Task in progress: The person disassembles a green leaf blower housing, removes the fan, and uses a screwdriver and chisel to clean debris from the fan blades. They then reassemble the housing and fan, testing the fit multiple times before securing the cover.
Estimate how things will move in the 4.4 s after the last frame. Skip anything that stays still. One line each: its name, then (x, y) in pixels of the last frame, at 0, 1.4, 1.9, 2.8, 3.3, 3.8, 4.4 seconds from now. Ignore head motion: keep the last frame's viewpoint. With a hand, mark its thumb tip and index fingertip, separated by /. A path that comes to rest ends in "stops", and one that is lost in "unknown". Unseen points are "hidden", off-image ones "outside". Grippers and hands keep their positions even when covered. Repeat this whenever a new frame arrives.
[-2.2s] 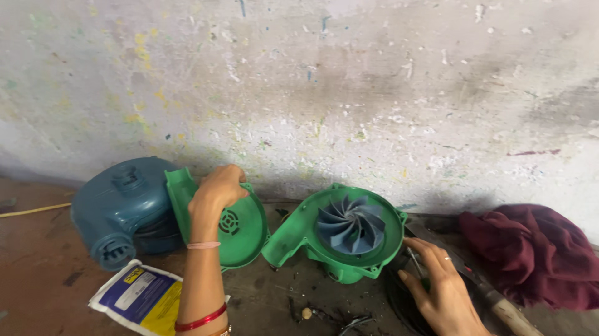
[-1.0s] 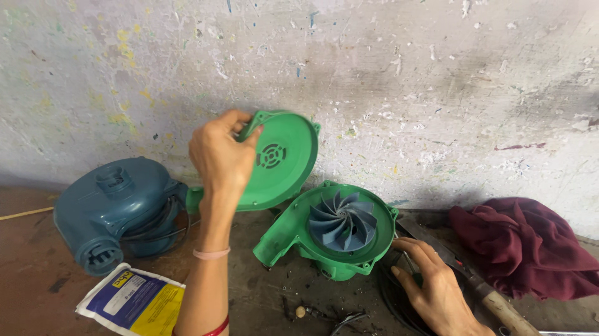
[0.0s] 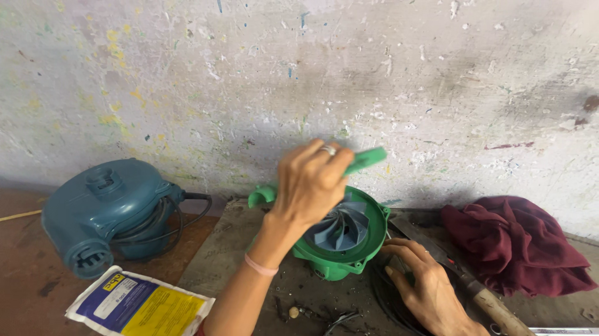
green blower cover with intake grille: (344, 168) (327, 209) (336, 198) (328, 215) (333, 215) stops
left hand: (343, 156)/(348, 157) (286, 236)/(296, 183) (293, 227)/(292, 177) (279, 238)/(285, 190) (284, 236)/(293, 186) (287, 242)/(295, 189) (287, 241)/(294, 190)
right hand: (387, 273)/(383, 252) (373, 191)/(372, 185) (380, 196)/(378, 175) (375, 225)/(367, 186) (380, 226)/(377, 194) (381, 229)/(378, 196) (382, 229)/(371, 192)

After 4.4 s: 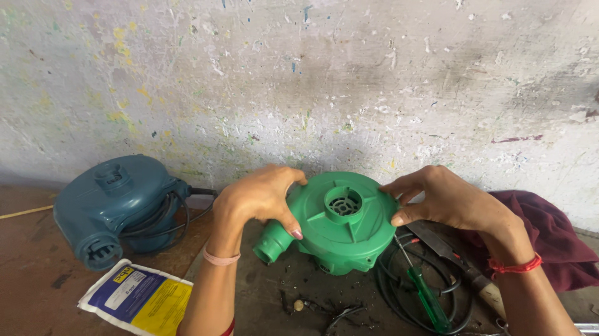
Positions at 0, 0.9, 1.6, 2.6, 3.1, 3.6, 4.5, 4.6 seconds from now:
green blower cover with intake grille: (340, 213) (339, 212) (341, 213) (344, 214) (242, 183) (256, 203) (234, 222) (234, 222)
green blower body housing: (343, 262) (343, 262) (343, 262) (343, 262) (343, 262) (332, 239) (336, 242) (340, 236)
blue-grey fan impeller: (337, 225) (337, 225) (337, 225) (337, 225) (337, 225) (337, 225) (348, 234) (350, 230)
left hand: (291, 237)/(299, 185) (289, 237)/(295, 190) (292, 241)/(288, 203) (341, 223)/(351, 176) (245, 186)/(236, 147) (259, 203)/(250, 174) (336, 225)/(327, 165) (335, 222)/(329, 172)
right hand: (388, 225)/(376, 187) (389, 225)/(377, 188) (387, 223)/(378, 187) (384, 210)/(378, 179) (384, 189)/(379, 173) (363, 205)/(364, 191) (369, 239)/(372, 165) (375, 238)/(373, 166)

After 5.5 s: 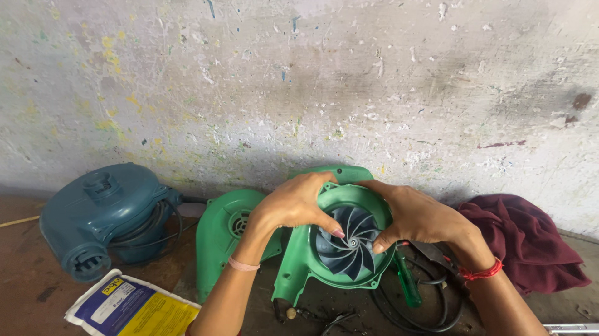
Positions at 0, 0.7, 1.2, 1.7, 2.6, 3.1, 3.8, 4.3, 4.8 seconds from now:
green blower body housing: (335, 238) (335, 239) (336, 240) (336, 230) (335, 231) (334, 230) (342, 234) (343, 245) (367, 249)
blue-grey fan impeller: (349, 242) (348, 242) (351, 245) (349, 229) (349, 232) (349, 232) (349, 232) (378, 252) (455, 229)
left hand: (336, 236)/(331, 183) (344, 228)/(336, 184) (335, 238)/(338, 193) (336, 220)/(329, 174) (348, 206)/(329, 178) (349, 191)/(329, 176) (349, 180)/(347, 178) (381, 198)/(374, 198) (374, 204)/(374, 198)
right hand: (374, 256)/(348, 185) (373, 260)/(351, 184) (372, 256)/(353, 186) (370, 234)/(360, 172) (429, 265)/(446, 254) (437, 283)/(461, 274) (375, 278)/(398, 215) (357, 291)/(383, 210) (426, 258)/(467, 195)

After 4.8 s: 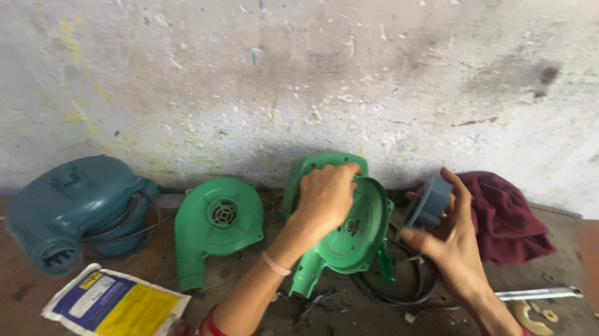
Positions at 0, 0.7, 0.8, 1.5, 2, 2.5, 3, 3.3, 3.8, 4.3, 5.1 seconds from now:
green blower body housing: (343, 229) (334, 233) (335, 232) (319, 205) (319, 205) (319, 205) (319, 205) (339, 224) (338, 227) (331, 206) (331, 206)
blue-grey fan impeller: (428, 205) (409, 221) (410, 225) (412, 239) (402, 207) (403, 232) (382, 228) (419, 205) (421, 219) stops
left hand: (353, 185)/(353, 179) (364, 190)/(352, 179) (359, 193)/(351, 176) (387, 287)/(422, 196) (400, 258)/(400, 175) (399, 205)/(381, 261) (365, 195)/(349, 155) (356, 196)/(341, 157) (355, 195)/(336, 175) (363, 233)/(373, 234) (361, 225)/(370, 223)
right hand: (402, 235)/(441, 172) (449, 201)/(395, 200) (451, 200)/(394, 202) (453, 214)/(407, 217) (448, 210)/(447, 195) (385, 260)/(449, 222) (380, 259)/(405, 197) (406, 231)/(436, 188) (466, 211)/(428, 204) (465, 212)/(430, 210) (459, 215)/(425, 213)

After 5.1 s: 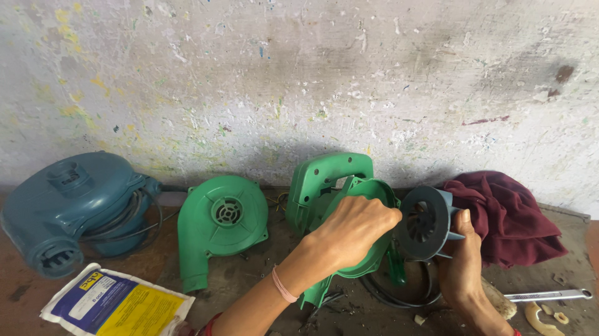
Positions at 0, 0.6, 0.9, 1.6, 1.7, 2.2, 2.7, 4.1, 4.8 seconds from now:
green blower body housing: (337, 205) (337, 205) (337, 205) (337, 205) (337, 205) (343, 231) (343, 231) (342, 230) (311, 212)
blue-grey fan impeller: (428, 223) (426, 223) (422, 225) (420, 226) (424, 224) (385, 240) (379, 234) (380, 233) (337, 218)
left hand: (368, 225)/(379, 223) (368, 225)/(379, 225) (370, 227)/(377, 227) (370, 174)/(373, 158) (366, 177)/(362, 152) (358, 200)/(355, 174) (357, 197)/(354, 173) (354, 194)/(355, 173) (322, 179)/(327, 161)
right hand: (470, 214)/(433, 212) (468, 217)/(433, 219) (458, 224)/(425, 213) (466, 216)/(423, 211) (467, 211)/(421, 208) (382, 270)/(402, 221) (371, 271)/(392, 220) (377, 267)/(401, 211) (328, 257)/(347, 199)

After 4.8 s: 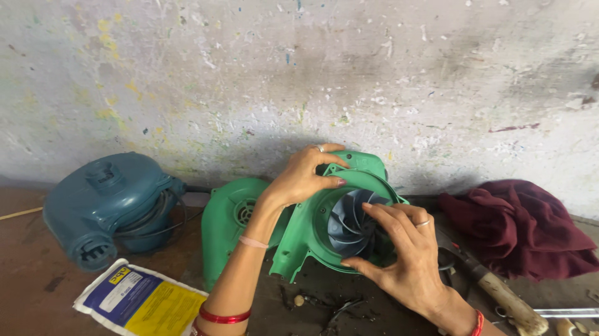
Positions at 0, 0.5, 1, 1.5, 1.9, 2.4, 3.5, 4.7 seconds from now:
blue-grey fan impeller: (357, 223) (385, 223) (377, 226) (366, 218) (366, 219) (368, 222) (352, 234) (356, 233)
left hand: (342, 185)/(346, 167) (345, 184)/(348, 168) (356, 184)/(349, 170) (349, 217)/(348, 172) (347, 218)/(347, 173) (351, 186)/(352, 180) (349, 174)/(349, 170) (348, 175)/(348, 169)
right hand: (347, 262)/(367, 205) (387, 252)/(421, 208) (372, 260)/(412, 212) (369, 253)/(390, 216) (359, 255)/(383, 216) (367, 255)/(394, 220) (354, 272)/(370, 229) (359, 269)/(378, 225)

